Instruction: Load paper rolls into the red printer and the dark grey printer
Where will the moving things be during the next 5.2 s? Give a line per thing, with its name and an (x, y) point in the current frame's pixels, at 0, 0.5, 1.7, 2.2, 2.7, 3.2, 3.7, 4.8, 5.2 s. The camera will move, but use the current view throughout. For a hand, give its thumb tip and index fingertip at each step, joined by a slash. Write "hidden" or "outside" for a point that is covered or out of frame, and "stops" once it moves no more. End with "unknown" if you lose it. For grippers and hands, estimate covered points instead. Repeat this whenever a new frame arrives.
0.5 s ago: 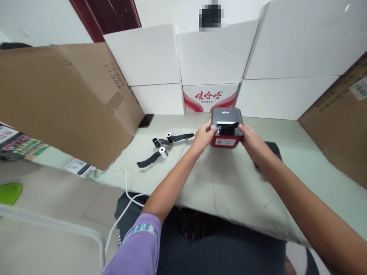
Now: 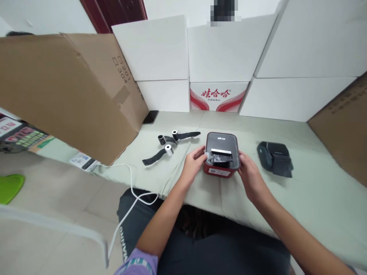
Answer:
paper roll with dark printed tail: hidden hidden hidden (220, 153) (219, 149) (218, 146) (217, 143) (181, 153) (181, 153)
left hand: (207, 155)/(207, 144) (207, 154)/(206, 143) (223, 149)/(226, 148) (223, 154)/(224, 151) (220, 144)/(227, 146) (217, 147)/(222, 148) (214, 144)/(217, 135) (163, 150)/(165, 143) (170, 147)/(169, 142)

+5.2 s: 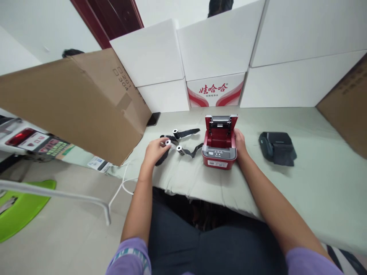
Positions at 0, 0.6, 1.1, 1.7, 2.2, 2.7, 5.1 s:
red printer with grey lid: (220, 149) (220, 150) (219, 151) (221, 150) (221, 147) (220, 148) (244, 116)
white paper roll with dark tail: (166, 144) (190, 133) (220, 142) (220, 142) hidden hidden hidden
left hand: (171, 145)/(170, 141) (187, 136)/(185, 133) (216, 143)/(215, 138) (218, 155)/(219, 151) (216, 146)/(218, 139) (215, 153)/(215, 140) (259, 146)/(251, 123)
right hand: (235, 127)/(232, 135) (235, 127)/(231, 134) (235, 127)/(230, 133) (237, 127)/(233, 122) (230, 139)/(228, 125) (230, 141)/(228, 125) (285, 119)/(280, 123)

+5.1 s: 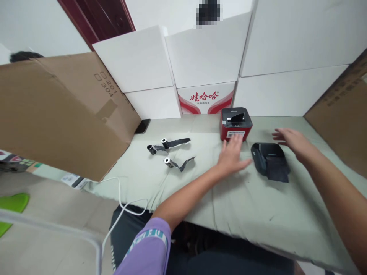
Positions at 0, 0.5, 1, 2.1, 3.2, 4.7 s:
dark grey printer: (268, 160) (227, 160) (207, 172) (207, 172) (208, 171) (208, 168)
paper roll with short dark tail: hidden hidden hidden hidden (209, 162) (148, 165)
left hand: (251, 158)/(242, 133) (219, 175)/(218, 148) (200, 185)/(196, 158) (200, 184)/(199, 161) (202, 185)/(200, 161) (208, 189)/(199, 160)
right hand: (275, 130)/(271, 133) (237, 149)/(234, 142) (219, 153)/(222, 143) (217, 168)/(208, 150) (207, 163)/(210, 158) (147, 166)/(149, 161)

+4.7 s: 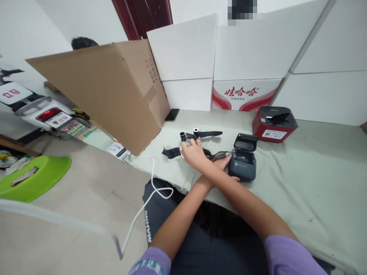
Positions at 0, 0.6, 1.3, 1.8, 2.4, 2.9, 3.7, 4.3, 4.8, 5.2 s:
paper roll with dark printed tail: (201, 151) (201, 151) (258, 142) (244, 152) (244, 153) (242, 154) hidden hidden hidden hidden
left hand: (239, 182)/(230, 155) (233, 175)/(232, 155) (239, 180)/(233, 154) (234, 178)/(232, 154) (233, 177)/(232, 154) (238, 180)/(233, 154) (239, 180)/(233, 154) (239, 182)/(238, 159) (240, 181)/(237, 152) (238, 180)/(237, 157)
right hand: (182, 151)/(183, 148) (191, 142)/(195, 138) (264, 143)/(258, 136) (247, 156)/(243, 151) (245, 156)/(236, 149) (239, 155)/(234, 147) (246, 154)/(242, 147) (245, 159)/(238, 149) (243, 154)/(238, 148) (246, 158)/(240, 147)

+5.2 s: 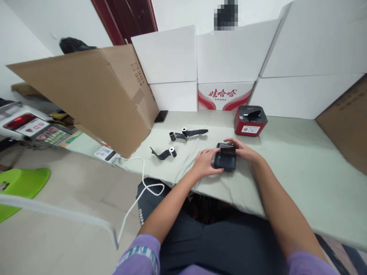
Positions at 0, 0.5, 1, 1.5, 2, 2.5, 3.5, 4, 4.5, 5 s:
left hand: (223, 171)/(221, 150) (222, 171)/(226, 161) (223, 171)/(226, 155) (217, 150)/(220, 145) (222, 152)/(219, 144) (224, 154)/(219, 146) (223, 152)/(220, 145) (222, 157)/(220, 141) (221, 149)/(221, 154) (226, 155)/(227, 156)
right hand: (228, 150)/(223, 142) (226, 149)/(223, 143) (226, 148)/(222, 144) (231, 151)/(228, 149) (231, 154)/(227, 149) (231, 154)/(229, 150) (230, 152)/(225, 148) (232, 155)/(227, 145) (233, 140)/(229, 141) (233, 141)/(229, 141)

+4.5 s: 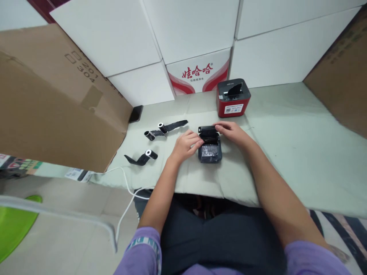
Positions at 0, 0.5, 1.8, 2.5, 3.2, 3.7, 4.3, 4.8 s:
red printer with grey lid: (233, 98) (233, 98) (233, 98) (233, 98) (233, 98) (233, 98) (234, 98) (204, 107)
dark grey printer: (210, 147) (211, 146) (209, 148) (209, 148) (252, 132) (256, 133) stops
left hand: (202, 140)/(204, 145) (209, 146)/(212, 145) (204, 143)/(205, 131) (200, 139)/(203, 130) (196, 133)/(200, 130) (196, 132)/(198, 128) (229, 92)/(226, 91) (193, 109)/(194, 101)
right hand: (214, 127)/(211, 128) (214, 128)/(212, 128) (213, 141)/(214, 139) (216, 145)/(215, 135) (238, 142)/(254, 131) unknown

